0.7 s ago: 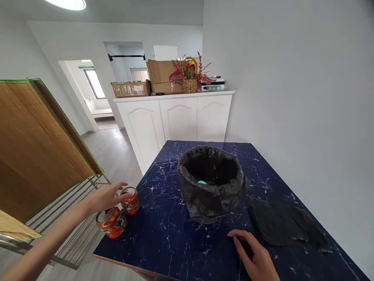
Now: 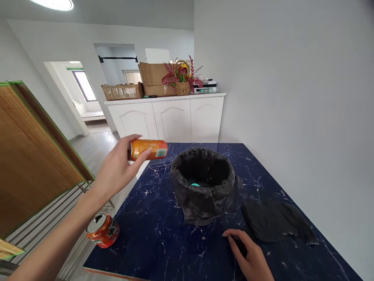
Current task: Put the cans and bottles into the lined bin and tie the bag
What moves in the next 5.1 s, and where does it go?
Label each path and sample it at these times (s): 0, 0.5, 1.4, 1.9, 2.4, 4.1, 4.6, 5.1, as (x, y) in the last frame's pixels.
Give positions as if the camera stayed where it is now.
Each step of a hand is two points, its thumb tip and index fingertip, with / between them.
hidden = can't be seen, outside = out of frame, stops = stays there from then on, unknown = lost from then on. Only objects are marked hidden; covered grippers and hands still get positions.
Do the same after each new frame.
orange soda can: (148, 150) (202, 173) hidden hidden hidden hidden hidden hidden
translucent black trash bag: (204, 187) (204, 187) (204, 187) (204, 187) (201, 178) (177, 100) (71, 244) outside
left hand: (152, 152)/(143, 139) (140, 193)/(137, 174) (190, 155)/(187, 143) (168, 169)/(175, 181) unknown
right hand: (229, 237)/(224, 236) (229, 236)/(223, 234) (229, 235)/(224, 235) (241, 201)/(227, 200) (227, 151)/(230, 157) outside (237, 116)/(225, 140) (255, 249)/(233, 235)

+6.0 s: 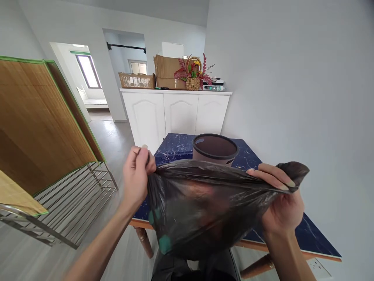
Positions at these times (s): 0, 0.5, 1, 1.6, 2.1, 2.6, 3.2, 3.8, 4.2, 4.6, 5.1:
translucent black trash bag: (207, 205) (198, 221) (199, 222) (197, 215) (200, 217) (213, 230) (210, 230) (205, 213) (206, 213) (207, 219) (210, 222)
left hand: (151, 148)/(144, 165) (193, 204)/(187, 191) (195, 209)/(190, 189) (179, 173)/(177, 161) (187, 173)/(190, 186) (211, 221)/(202, 184) (203, 205)/(205, 195) (189, 183)/(193, 181) (172, 175)/(176, 173) (179, 175)/(178, 179) (202, 194)/(199, 178)
right hand: (291, 167)/(289, 189) (220, 200)/(213, 205) (207, 199)/(214, 210) (213, 189)/(211, 185) (213, 187)/(216, 172) (206, 188)/(202, 175) unknown

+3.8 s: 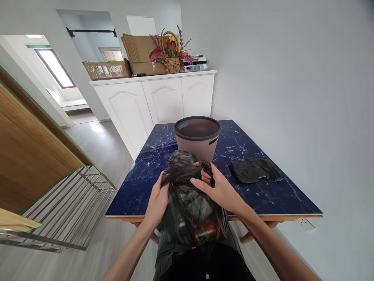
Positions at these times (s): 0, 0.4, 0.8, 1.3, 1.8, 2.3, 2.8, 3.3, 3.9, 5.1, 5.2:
translucent black trash bag: (188, 203) (188, 204) (190, 209) (190, 213) (189, 211) (195, 210) (187, 215) (187, 231) (183, 228) (183, 229) (182, 231)
left hand: (170, 176)/(176, 173) (152, 170)/(157, 167) (158, 169)/(157, 173) (181, 185)/(178, 169) (182, 170)/(180, 172) (183, 182)/(184, 189) (175, 178)/(179, 180) (186, 209)/(197, 193) (181, 203)/(176, 182) (176, 179)/(189, 192) (181, 177)/(187, 192)
right hand: (195, 176)/(193, 167) (227, 158)/(217, 170) (225, 154)/(217, 164) (213, 160)/(190, 175) (190, 186)/(185, 184) (215, 163)/(206, 170) (186, 178)/(188, 181) (170, 192)/(166, 195) (182, 176)/(177, 200) (190, 185)/(187, 186) (189, 185)/(185, 180)

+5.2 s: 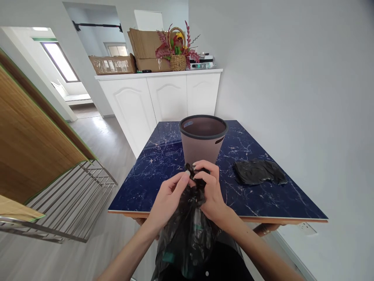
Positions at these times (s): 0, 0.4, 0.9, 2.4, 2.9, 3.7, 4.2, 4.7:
translucent black trash bag: (187, 228) (184, 223) (186, 222) (269, 195) (245, 137) (243, 142) stops
left hand: (188, 174)/(193, 190) (176, 172)/(178, 180) (166, 176)/(169, 180) (175, 172)/(175, 176) (174, 176)/(175, 180) stops
right hand: (194, 182)/(192, 178) (202, 191)/(186, 173) (209, 209)/(202, 186) (287, 177)/(279, 168) (256, 128)/(254, 128) (242, 163)/(241, 156) (231, 177)/(233, 168) (233, 177)/(234, 168)

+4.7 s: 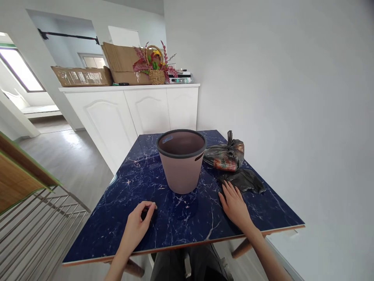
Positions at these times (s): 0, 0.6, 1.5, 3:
spare black trash bag: (244, 181) (244, 181) (244, 181) (202, 210)
left hand: (156, 205)/(156, 208) (157, 204)/(156, 207) (159, 203)/(157, 207) (190, 217)/(181, 203)
right hand: (219, 194)/(220, 183) (220, 194)/(220, 184) (221, 195)/(223, 183) (218, 202)/(222, 193)

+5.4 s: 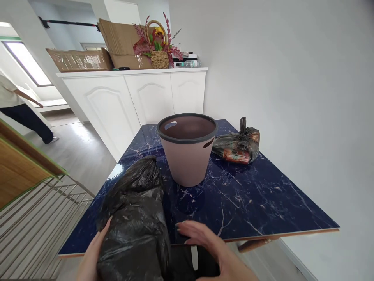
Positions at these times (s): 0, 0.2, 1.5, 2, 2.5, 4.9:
spare black trash bag: (136, 222) (143, 232) (191, 236) (187, 229) (181, 229) (197, 139)
left hand: (113, 219)/(120, 215) (118, 224)/(123, 220) (118, 252)/(98, 276) (99, 262)/outside outside (119, 121)/(110, 96)

